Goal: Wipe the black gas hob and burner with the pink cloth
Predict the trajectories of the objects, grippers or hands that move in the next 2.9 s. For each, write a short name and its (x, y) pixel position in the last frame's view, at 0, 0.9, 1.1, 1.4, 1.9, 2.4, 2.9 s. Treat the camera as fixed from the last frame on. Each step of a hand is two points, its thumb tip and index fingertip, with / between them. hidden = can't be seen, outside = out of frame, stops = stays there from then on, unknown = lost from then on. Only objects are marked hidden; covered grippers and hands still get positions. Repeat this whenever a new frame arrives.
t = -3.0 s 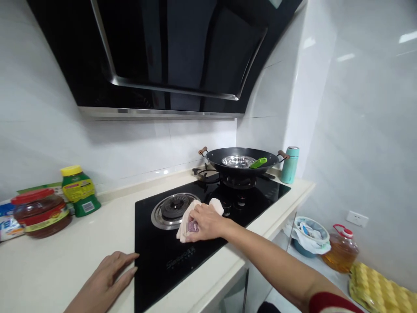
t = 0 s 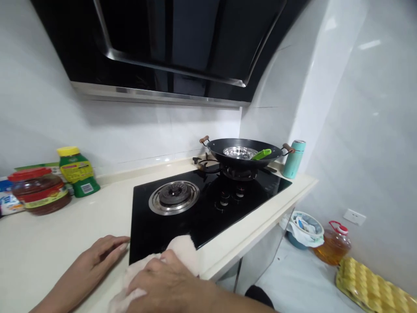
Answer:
pink cloth with purple patch: hidden (267, 225) (226, 255) (210, 269) (213, 271) (215, 273) outside
left hand: (127, 247)/(130, 243) (137, 256)/(141, 247) (164, 278)/(172, 255) (214, 303)/(215, 255) (239, 274)/(230, 251) (235, 280)/(231, 256) outside

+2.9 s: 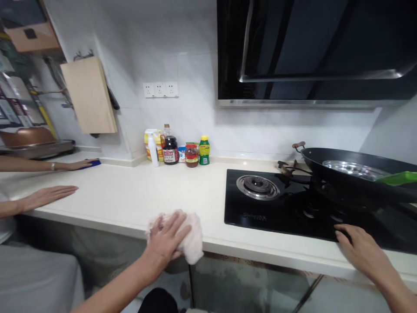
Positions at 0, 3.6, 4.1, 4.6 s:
pink cloth with purple patch: (179, 235) (205, 173) (216, 179) (206, 224)
left hand: (183, 251)/(190, 228) (216, 172)/(212, 167) (228, 178)/(227, 171) (218, 228)/(223, 213)

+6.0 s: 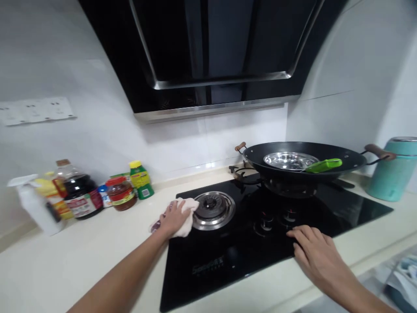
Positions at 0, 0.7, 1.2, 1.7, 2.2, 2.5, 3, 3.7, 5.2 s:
pink cloth with purple patch: (178, 217) (211, 186) (234, 193) (237, 218) (201, 239) (178, 249) (257, 257) outside outside
left hand: (189, 209)/(185, 201) (226, 185)/(219, 179) (250, 200)/(246, 191) (259, 228)/(252, 211) (215, 252)/(213, 227) (194, 247)/(190, 226) (296, 283)/(271, 234) outside/(178, 280) outside

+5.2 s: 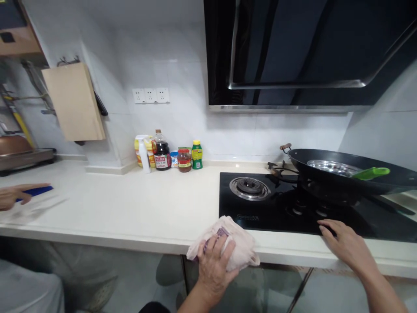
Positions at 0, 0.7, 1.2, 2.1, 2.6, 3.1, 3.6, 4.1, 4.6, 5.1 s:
pink cloth with purple patch: (225, 244) (159, 237) (255, 245) (232, 241) (284, 246) (399, 259) (350, 231) (315, 212) (305, 201) (278, 189)
left hand: (242, 266)/(233, 245) (165, 250)/(167, 233) (264, 258)/(268, 242) (205, 214)/(204, 209) (207, 218)/(205, 210) (207, 218)/(206, 212) (207, 218)/(205, 212) (208, 218)/(206, 212) (209, 221)/(206, 213) (209, 221)/(207, 215)
right hand: (321, 227)/(318, 223) (321, 226)/(316, 222) (321, 225)/(316, 221) (216, 252)/(216, 231) (283, 266)/(276, 233) (404, 252)/(376, 229) unknown

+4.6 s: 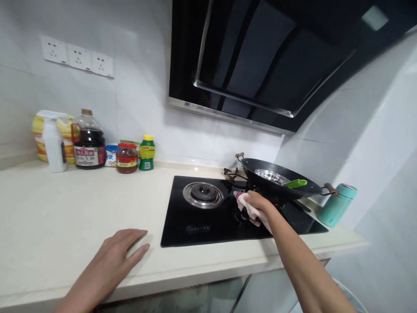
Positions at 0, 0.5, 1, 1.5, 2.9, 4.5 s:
pink cloth with purple patch: (252, 210) (232, 197) (223, 217) (268, 235) (261, 208) (188, 181)
left hand: (148, 245)/(147, 234) (147, 245)/(147, 236) (146, 243)/(147, 233) (147, 244)/(147, 233) (149, 247)/(149, 237) (204, 246)/(207, 231)
right hand: (242, 197)/(244, 198) (226, 193)/(229, 191) (212, 208)/(209, 206) (265, 228)/(263, 226) (253, 200)/(254, 201) (173, 181)/(176, 178)

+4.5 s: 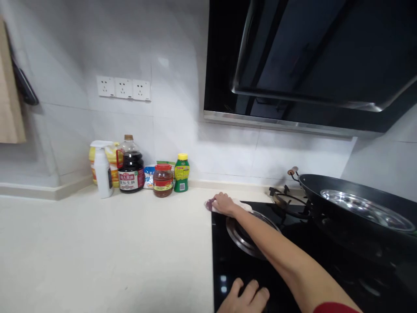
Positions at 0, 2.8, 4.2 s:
pink cloth with purple patch: (228, 205) hidden (223, 238)
left hand: outside/(272, 296) outside outside

